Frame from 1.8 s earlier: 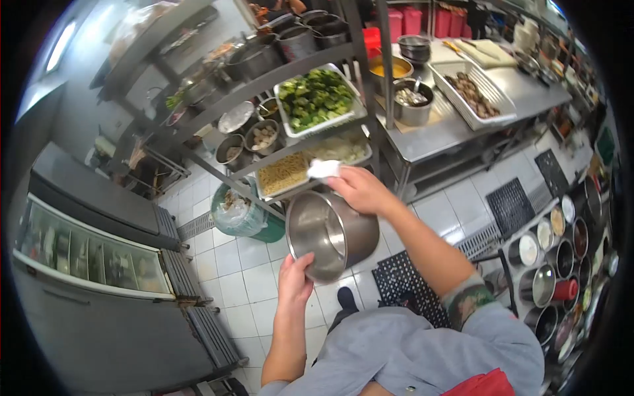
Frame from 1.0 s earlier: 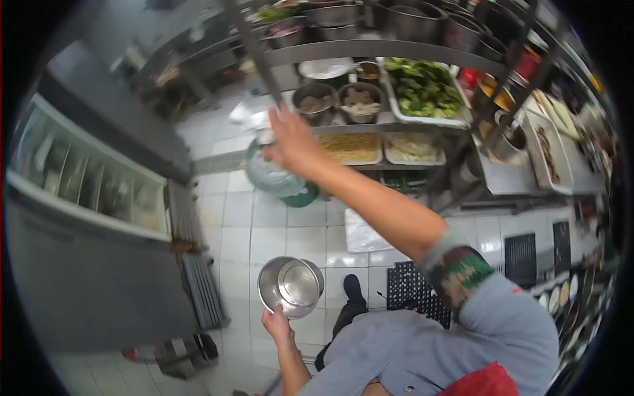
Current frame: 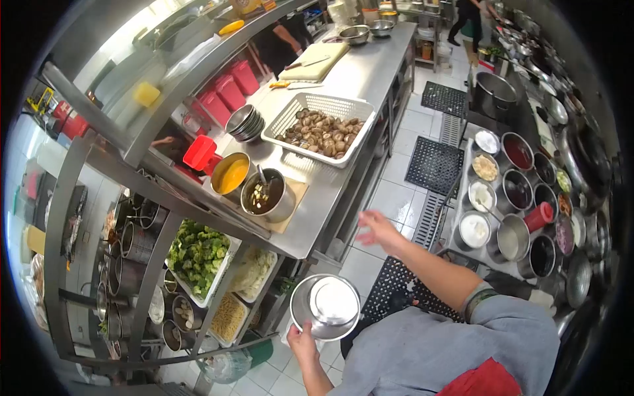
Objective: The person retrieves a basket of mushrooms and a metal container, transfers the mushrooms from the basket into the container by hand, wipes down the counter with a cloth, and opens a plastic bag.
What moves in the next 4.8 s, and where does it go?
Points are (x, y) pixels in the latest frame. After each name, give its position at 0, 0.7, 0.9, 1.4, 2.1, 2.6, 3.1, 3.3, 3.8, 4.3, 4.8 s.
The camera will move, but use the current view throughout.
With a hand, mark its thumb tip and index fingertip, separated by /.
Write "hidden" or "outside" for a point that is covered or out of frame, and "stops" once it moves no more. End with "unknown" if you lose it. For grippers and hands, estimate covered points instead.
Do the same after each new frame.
stainless steel pot: (325, 307) (328, 185) (323, 165) (303, 139) stops
white plastic basket: (319, 128) (334, 108) (353, 83) (343, 91) (341, 104) stops
handful of mushrooms: hidden hidden hidden hidden (332, 107) (329, 108) (318, 101) (306, 137) (308, 150) stops
handful of mushrooms: hidden hidden hidden hidden hidden hidden hidden hidden hidden (352, 101) (340, 92)
left hand: (307, 321)/(307, 318) (309, 195)/(311, 203) (305, 174)/(306, 183) (302, 138)/(291, 143) (336, 107)/(315, 102) (337, 104)/(318, 105) (327, 100)/(301, 91) (315, 135)/(288, 130) (303, 127)/(286, 119) (357, 113)/(336, 104) (348, 95)/(331, 92)
right hand: (360, 214)/(364, 213) (377, 106)/(381, 104) (398, 79)/(399, 73) (376, 73)/(379, 66) (346, 99)/(332, 90) (336, 91)/(327, 93) (324, 79)/(314, 83) (304, 109)/(299, 117) (331, 94)/(328, 91) (362, 99)/(341, 91) (350, 93)/(333, 90)

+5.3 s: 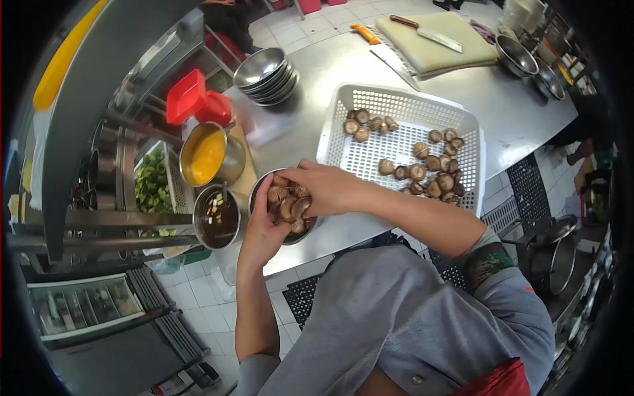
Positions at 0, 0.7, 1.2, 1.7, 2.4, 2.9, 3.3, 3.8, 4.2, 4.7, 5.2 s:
handful of mushrooms: (368, 124) (377, 123) (374, 132) (289, 179) hidden hidden hidden hidden hidden hidden hidden
left hand: (292, 221)/(273, 173) (361, 130)/(364, 114) (366, 144)/(364, 122) (296, 195)/(280, 160) (359, 186)/(358, 175) (362, 187)/(360, 181) (273, 205)/(260, 192) (285, 251)/(261, 225) (300, 243)/(274, 208) (384, 198)/(379, 181) (405, 181)/(407, 165)
right hand: (310, 211)/(286, 171) (383, 140)/(378, 117) (379, 140)/(372, 122) (300, 189)/(288, 163) (405, 179)/(386, 168) (400, 176)/(387, 160) (388, 172)/(377, 155) (343, 186)/(336, 164) (406, 144)/(408, 125) (419, 164)/(416, 147) (414, 148)/(413, 126)

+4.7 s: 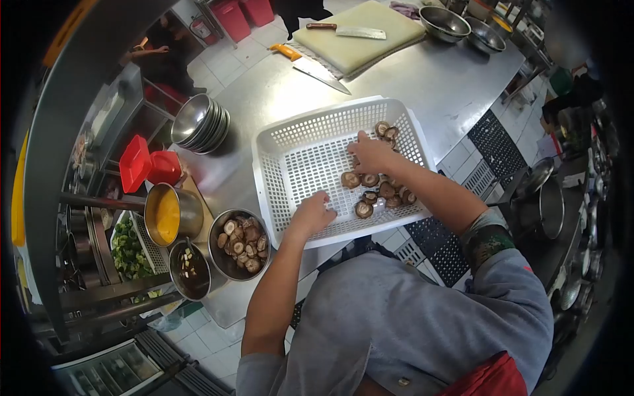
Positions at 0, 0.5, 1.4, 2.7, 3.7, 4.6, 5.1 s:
left hand: (333, 213)/(325, 198) (351, 191)/(349, 174) (273, 257)/(262, 237) (237, 266)/(219, 249) (277, 260)/(256, 240) (346, 164)/(336, 165) (208, 255)/(194, 249)
right hand: (360, 169)/(354, 153) (348, 157)/(342, 135) (367, 188)/(356, 180) (308, 225)/(294, 208) (379, 144)/(382, 124) (383, 137)/(379, 127) (245, 256)/(227, 245)

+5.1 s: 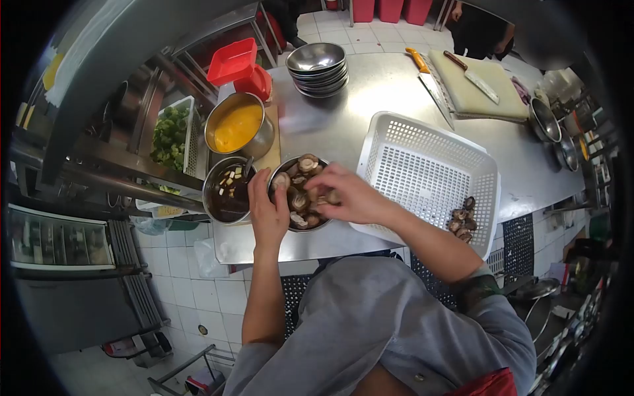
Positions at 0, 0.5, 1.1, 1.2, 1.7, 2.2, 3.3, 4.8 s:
handful of mushrooms: hidden hidden (474, 223) (474, 223) (474, 223) (474, 223) (477, 217) (302, 158)
left hand: (282, 186)/(270, 171) (317, 202)/(309, 176) (373, 202)/(371, 178) (375, 201)/(372, 181) (323, 175)/(314, 156) (343, 193)/(316, 155) (461, 221)/(470, 212) (297, 165)/(292, 147)
right hand: (326, 207)/(316, 186) (447, 203)/(452, 183) (460, 215)/(461, 204) (464, 210)/(465, 202) (376, 171)/(376, 164) (341, 172)/(321, 165) (466, 223)/(466, 207) (325, 157)/(326, 138)

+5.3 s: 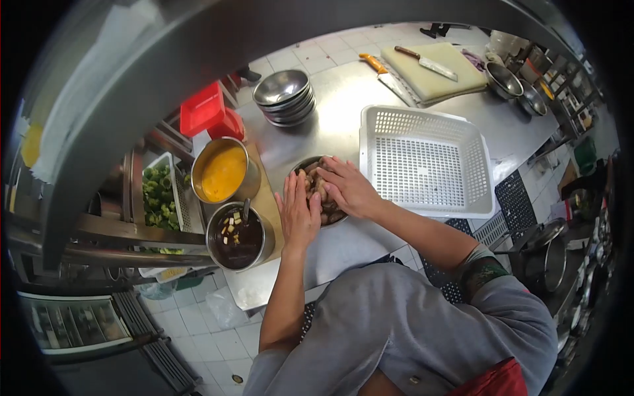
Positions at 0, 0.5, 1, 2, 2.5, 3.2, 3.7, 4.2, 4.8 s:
stainless steel pot: (320, 191) (320, 197) (305, 197) (408, 130) stops
white plastic basket: (426, 161) (426, 161) (426, 161) (416, 175) (415, 164) stops
left hand: (315, 195)/(299, 175) (298, 218)/(293, 217) (279, 221)/(283, 225) (392, 136)/(395, 138) (319, 167)/(309, 158) (305, 264)/(296, 246) (173, 322)/(163, 309) (159, 313)/(157, 303) (178, 303)/(178, 294)
right hand: (328, 185)/(323, 170) (308, 177)/(307, 173) (539, 162)/(545, 156) (453, 228)/(447, 223) (446, 222)/(442, 217) unknown

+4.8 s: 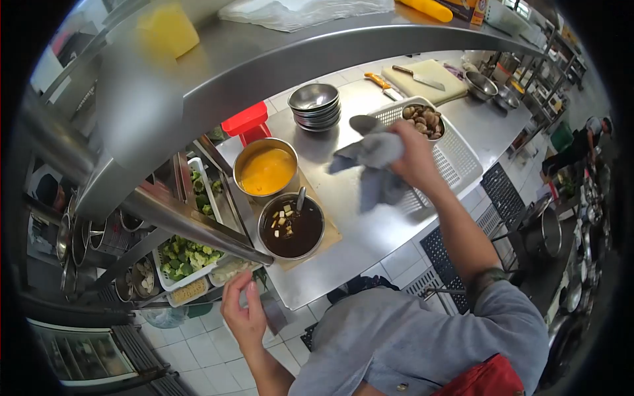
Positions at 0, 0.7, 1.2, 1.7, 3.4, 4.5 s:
grey cloth: (369, 163) (371, 196) (265, 314) (338, 254) hidden hidden
left hand: (253, 288)/(251, 279) (310, 373)/(315, 375) (298, 395)/(303, 393) outside outside unknown
right hand: (383, 159)/(387, 132) (371, 209)/(365, 189) (285, 320)/(265, 312) (348, 263)/(347, 243) (88, 384)/(79, 381) unknown

